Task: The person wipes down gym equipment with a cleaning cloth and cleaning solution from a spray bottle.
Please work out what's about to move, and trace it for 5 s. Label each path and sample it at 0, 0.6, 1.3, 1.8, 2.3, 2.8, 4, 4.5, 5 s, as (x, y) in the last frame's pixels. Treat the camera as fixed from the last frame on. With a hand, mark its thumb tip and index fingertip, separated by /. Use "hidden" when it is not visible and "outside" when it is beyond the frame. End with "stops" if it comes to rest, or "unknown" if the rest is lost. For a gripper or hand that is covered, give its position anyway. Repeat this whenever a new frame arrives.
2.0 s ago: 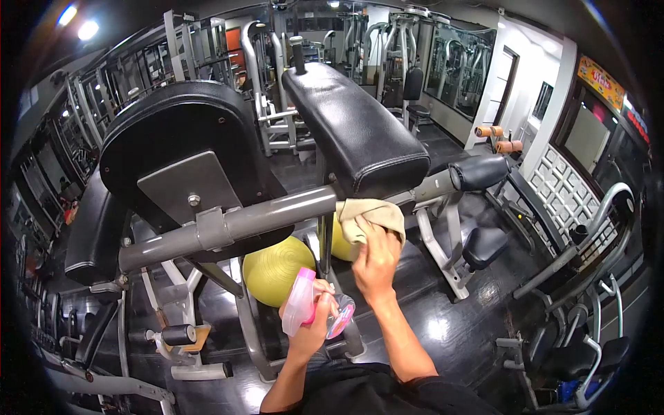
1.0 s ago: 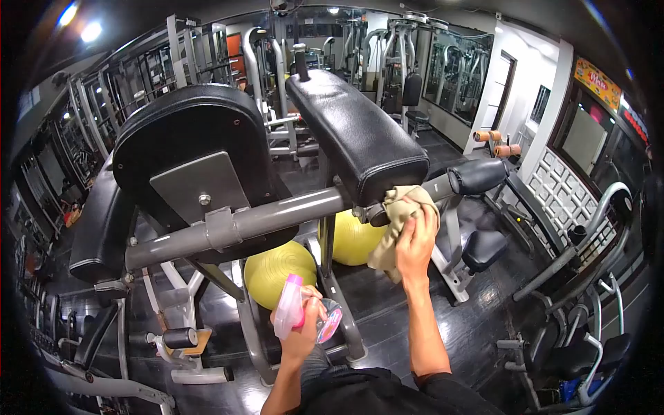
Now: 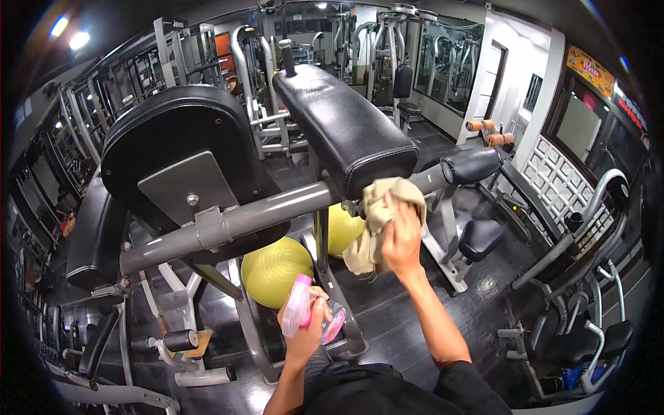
beige cleaning cloth: (382, 216) (370, 226) (368, 221) (378, 211) (384, 187) (360, 195) (380, 211) (382, 205) (388, 208)
pink spray bottle: (307, 311) (310, 311) (318, 316) (316, 325) (314, 324) (320, 322) (322, 332) (335, 325) (365, 284)
left hand: (321, 301)/(318, 295) (324, 299)/(322, 292) (333, 305)/(331, 301) (329, 312)/(325, 306) (327, 310)/(323, 306) (334, 309)/(331, 304) (334, 319)/(331, 313) (349, 314)/(346, 309) (380, 276)/(374, 267)
right hand: (385, 223)/(386, 197) (400, 220)/(394, 207) (362, 238)/(370, 218) (358, 225)/(382, 206) (370, 201)/(383, 170) (342, 220)/(327, 192) (391, 220)/(387, 194) stops

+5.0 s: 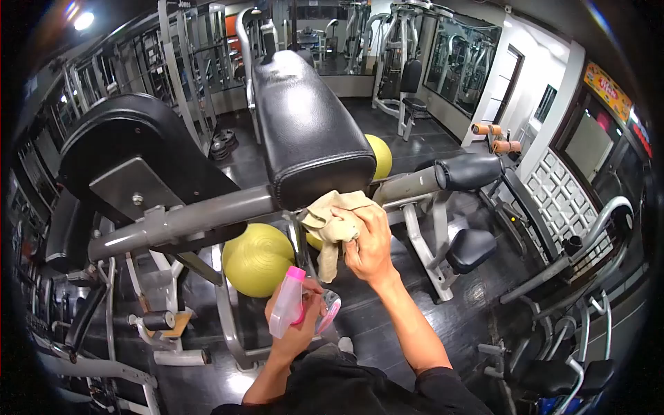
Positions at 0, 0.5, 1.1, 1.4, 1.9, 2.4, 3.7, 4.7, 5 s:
beige cleaning cloth: (336, 222) (384, 236) (369, 228) (363, 225) (378, 219) (395, 240) (350, 161) (342, 136) (346, 134)
pink spray bottle: (298, 305) (351, 298) (401, 268) (404, 244) (424, 243) (444, 255) (392, 153) (421, 208) (413, 198)
left hand: (318, 298)/(311, 288) (369, 290)/(360, 280) (419, 259)/(404, 243) (418, 232)/(406, 220) (422, 231)/(416, 228) (439, 237)/(435, 237) (387, 144)/(385, 141) (410, 203)/(410, 205) (401, 194)/(400, 194)
right hand: (342, 231)/(336, 210) (402, 225)/(398, 208) unknown

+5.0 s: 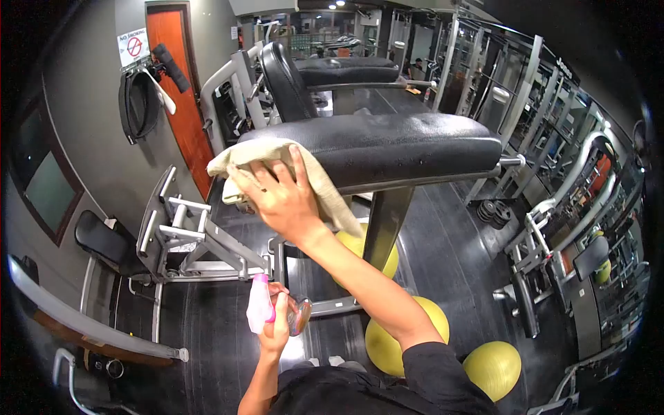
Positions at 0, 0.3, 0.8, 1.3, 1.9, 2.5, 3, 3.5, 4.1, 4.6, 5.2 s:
beige cleaning cloth: (275, 166) (296, 182) (277, 197) (273, 187) (315, 186) (346, 167) (362, 168) (369, 166) (363, 171) (369, 172) (405, 195)
pink spray bottle: (271, 308) (275, 303) (268, 310) (262, 322) (262, 328) (270, 323) (275, 321) (277, 319) (280, 320) (278, 325) (279, 329)
left hand: (281, 295)/(277, 290) (286, 289)/(280, 282) (279, 296)/(271, 292) (272, 310)/(266, 305) (273, 316)/(267, 312) (280, 313)/(274, 305) (285, 310)/(280, 306) (288, 309)/(283, 305) (291, 311)/(286, 306) (288, 316)/(284, 309) (291, 319)/(286, 313)
right hand: (257, 191)/(236, 164) (298, 205)/(282, 184) (292, 218)/(275, 201) (287, 211)/(271, 188) (321, 204)/(313, 175) (354, 198)/(349, 159) (364, 195)/(365, 158) (370, 197)/(375, 158) (362, 198)/(363, 161) (368, 200)/(366, 162) (408, 209)/(414, 174)

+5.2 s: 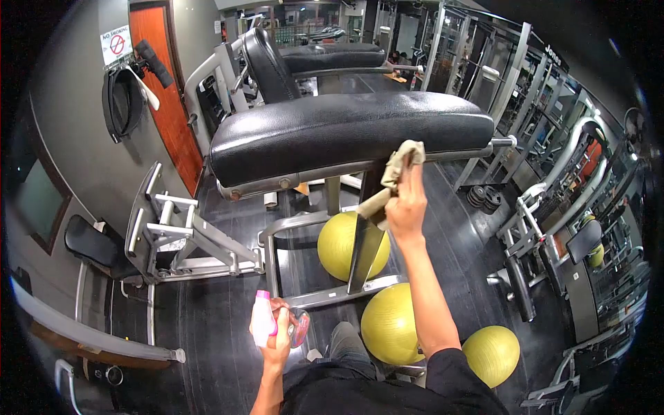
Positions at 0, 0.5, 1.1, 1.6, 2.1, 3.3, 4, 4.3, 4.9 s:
beige cleaning cloth: (396, 174) (367, 182) (348, 228) (349, 231) (265, 196) (224, 204) (255, 207) (277, 216) (306, 198)
pink spray bottle: (272, 322) (251, 317) (260, 263) (300, 248) (252, 290) (231, 341) (236, 340) (244, 334) (259, 322)
left hand: (283, 310)/(277, 305) (267, 308)/(260, 302) (278, 257)/(275, 247) (318, 244)/(315, 237) (265, 277)/(262, 272) (244, 329)/(238, 326) (248, 327)/(244, 325) (258, 323)/(253, 320) (273, 312)/(269, 308)
right hand: (401, 189)/(405, 151) (377, 211)/(378, 163) (357, 246)/(360, 205) (347, 239)/(360, 215) (267, 220)/(247, 192) (233, 223)/(213, 198) (267, 227)/(261, 191) (297, 234)/(280, 202) (305, 215)/(311, 181)

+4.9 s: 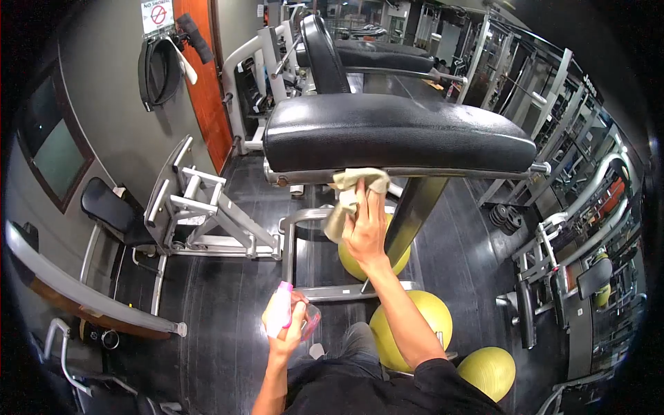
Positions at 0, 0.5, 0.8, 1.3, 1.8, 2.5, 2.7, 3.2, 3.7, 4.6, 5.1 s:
beige cleaning cloth: (353, 194) (410, 183) (370, 191) (477, 191) (507, 189) (397, 191) (358, 192) (386, 171) (463, 190) (380, 188) (457, 163)
pink spray bottle: (285, 312) (296, 307) (314, 300) (343, 285) (355, 280) (354, 290) (354, 292) (357, 289) (367, 289) (351, 303) (354, 299)
left hand: (301, 304)/(298, 299) (312, 300)/(310, 295) (328, 294)/(326, 290) (356, 280)/(356, 275) (368, 276)/(368, 271) (368, 283)/(367, 278) (366, 284)/(364, 277) (371, 282)/(369, 277) (381, 284)/(379, 278) (364, 295)/(361, 291) (367, 293)/(366, 287)
right hand: (347, 211)/(361, 178) (395, 191)/(417, 171) (363, 209)/(364, 180) (473, 196)/(483, 178) (509, 188)/(517, 178) (380, 209)/(386, 184) (358, 220)/(357, 188) (388, 198)/(389, 164) (436, 187)/(454, 167) (371, 206)/(385, 172) (426, 175)/(451, 145)

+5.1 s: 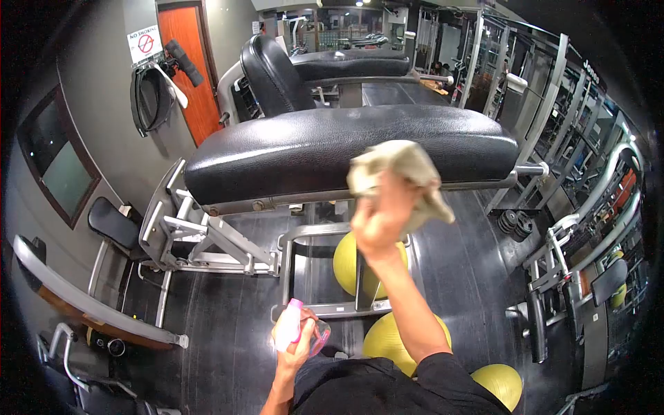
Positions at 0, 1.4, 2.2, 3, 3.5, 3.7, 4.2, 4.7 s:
beige cleaning cloth: (398, 178) (402, 171) (497, 196) (376, 210) (401, 224) (399, 219) (386, 212) (384, 221)
pink spray bottle: (295, 327) (322, 316) (316, 317) (316, 321) (306, 320) (302, 316) (311, 316) (321, 309)
left hand: (311, 322)/(308, 316) (339, 313)/(337, 308) (332, 313)/(330, 307) (333, 319)/(331, 314) (322, 316)/(319, 310) (318, 311)/(316, 305) (325, 312)/(323, 307) (336, 306)/(333, 300)
right hand: (362, 196)/(386, 157) (382, 193)/(384, 155) (501, 186)/(509, 180) (364, 234)/(360, 209) (387, 234)/(391, 223) (386, 231)/(394, 217) (372, 231)/(371, 207) (368, 234)/(370, 211)

